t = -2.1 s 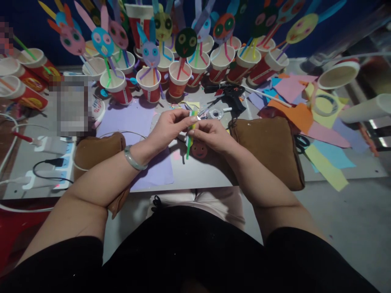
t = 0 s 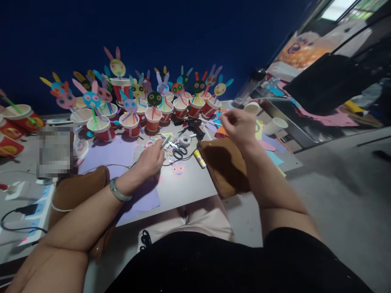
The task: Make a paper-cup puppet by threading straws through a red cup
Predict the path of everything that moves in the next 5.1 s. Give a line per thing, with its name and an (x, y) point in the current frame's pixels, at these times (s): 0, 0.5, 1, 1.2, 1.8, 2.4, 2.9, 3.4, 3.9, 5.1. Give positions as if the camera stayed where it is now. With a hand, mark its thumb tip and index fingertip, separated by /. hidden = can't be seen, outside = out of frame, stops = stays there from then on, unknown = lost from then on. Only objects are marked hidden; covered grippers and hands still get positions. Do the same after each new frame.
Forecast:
bunch of colored straws: (166, 142) (154, 137) (144, 139) (143, 140) (143, 142) (142, 145) (133, 154) hidden hidden hidden
red paper cup: (252, 108) (252, 108) (252, 108) (252, 108) (250, 107) (255, 111) (179, 146) (137, 128) (141, 131) (145, 132)
left hand: (161, 150)/(165, 143) (148, 151)/(158, 138) (139, 149)/(138, 150) (139, 150)/(138, 150) (139, 151)/(139, 152) (140, 153)/(141, 153) (175, 165)/(172, 131) (154, 133)/(142, 116) (158, 136)/(143, 118) (160, 137)/(148, 118)
right hand: (222, 116)/(222, 119) (256, 110)/(262, 103) (257, 107)/(258, 101) (260, 105)/(263, 101) (254, 105)/(257, 104) (265, 108)/(266, 102) (188, 138)/(188, 138) (184, 120)/(188, 122) (199, 136)/(197, 135) (187, 144)/(184, 144)

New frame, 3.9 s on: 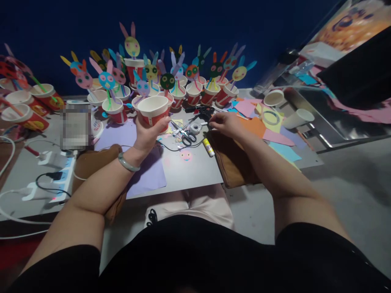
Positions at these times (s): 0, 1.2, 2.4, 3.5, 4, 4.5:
red paper cup: (153, 112) (158, 114) (146, 107) (169, 121) (163, 116) (170, 124)
small dark thread snips: hidden hidden (178, 126) (187, 128) (192, 122) (186, 129)
left hand: (170, 118)/(156, 101) (172, 120)/(160, 100) (133, 93)/(152, 98) (168, 107)/(177, 114) (161, 105)/(167, 106) (171, 111)/(175, 116)
right hand: (210, 124)/(209, 123) (197, 132)/(194, 132) (169, 129)/(172, 124) (190, 109)/(176, 113) (197, 105)/(182, 111) (189, 109)/(177, 115)

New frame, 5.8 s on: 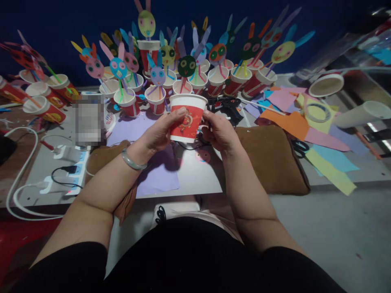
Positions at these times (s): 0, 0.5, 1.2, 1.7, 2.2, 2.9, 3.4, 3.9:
red paper cup: (186, 118) (174, 106) (164, 100) stops
small dark thread snips: (212, 112) (210, 114) (194, 127) (195, 127) (195, 126) (191, 127) (193, 132) (195, 127)
left hand: (187, 107)/(194, 112) (175, 95)/(177, 100) (165, 90)/(165, 95) (164, 89)/(165, 95) (162, 88)/(163, 94) stops
right hand: (199, 109)/(203, 120) (196, 123)/(201, 123) (194, 135)/(194, 135) (193, 135)/(193, 134) stops

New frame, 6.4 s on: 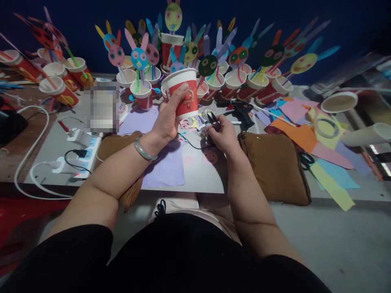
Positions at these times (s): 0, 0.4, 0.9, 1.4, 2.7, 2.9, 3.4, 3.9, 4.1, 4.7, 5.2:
red paper cup: (182, 94) (182, 94) (183, 94) (183, 95) (185, 95) (191, 101) (204, 122) (202, 121) (201, 117) (196, 114) (192, 107)
small dark thread snips: (213, 121) (211, 123) (205, 127) (215, 122) (238, 114) (232, 112) (221, 126) (225, 128) (235, 123) (253, 109) (221, 122)
left hand: (181, 81)/(186, 86) (182, 81)/(185, 86) (187, 83)/(186, 88) (187, 84)/(187, 89) (184, 86)/(187, 91) (189, 89)/(193, 90) (209, 106)/(216, 115) (206, 107)/(215, 112) (204, 104)/(210, 110) (201, 103)/(202, 108) (192, 91)/(197, 98)
right hand: (206, 129)/(208, 125) (207, 129)/(207, 126) (203, 134)/(200, 128) (203, 127)/(206, 123) (221, 108)/(218, 112) (230, 102)/(215, 116) (229, 103)/(211, 119) (240, 98)/(215, 112) (254, 100)/(228, 104) (246, 101)/(230, 106) (204, 126)/(207, 122)

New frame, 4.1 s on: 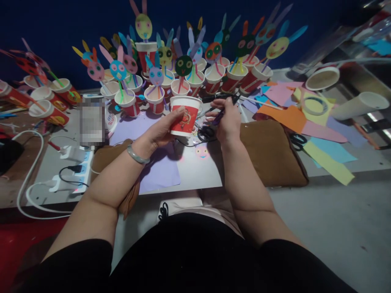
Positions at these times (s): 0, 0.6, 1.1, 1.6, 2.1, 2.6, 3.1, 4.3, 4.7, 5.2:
red paper cup: (184, 116) (180, 114) (175, 108) (177, 109) (170, 104) (170, 104) (170, 104) (170, 104) (171, 106) (182, 114)
small dark thread snips: (220, 116) (233, 100) (205, 118) (203, 118) (201, 125) (198, 138) (197, 140) (205, 122) (197, 129) (205, 124)
left hand: (184, 103)/(192, 108) (182, 103)/(185, 108) (170, 94)/(179, 99) (173, 93)/(182, 101) (165, 89)/(175, 99) (164, 87)/(173, 97) (163, 86)/(173, 97) (159, 85)/(179, 100) (171, 93)/(177, 103) (196, 128)/(191, 103)
right hand: (231, 92)/(210, 100) (225, 94)/(212, 101) (190, 124)/(192, 120) (188, 124)/(191, 124) (198, 128)/(196, 128) (198, 140)/(197, 140) (199, 137)/(193, 136) (185, 120)/(195, 123) (184, 127)/(187, 129) (181, 132)/(189, 111)

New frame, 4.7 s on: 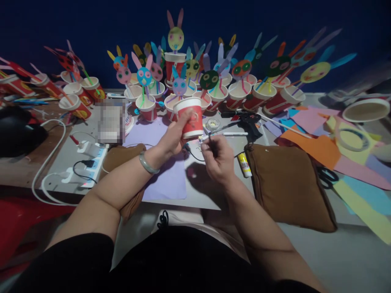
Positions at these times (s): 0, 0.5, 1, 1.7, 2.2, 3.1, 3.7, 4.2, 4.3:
red paper cup: (190, 119) (201, 129) (188, 120) (184, 115) (188, 118) (188, 120) stops
small dark thread snips: (213, 146) (223, 143) (227, 137) (194, 144) (193, 140) stops
left hand: (193, 107)/(197, 116) (214, 148)/(211, 118) (200, 114)/(197, 111) (183, 99)/(194, 110) (186, 101)/(199, 112) (186, 102)/(197, 113) (186, 102)/(198, 113) stops
right hand: (200, 143)/(202, 145) (196, 147)/(208, 126) (207, 137)/(211, 131) (192, 146)/(190, 155) (194, 141)/(192, 153) stops

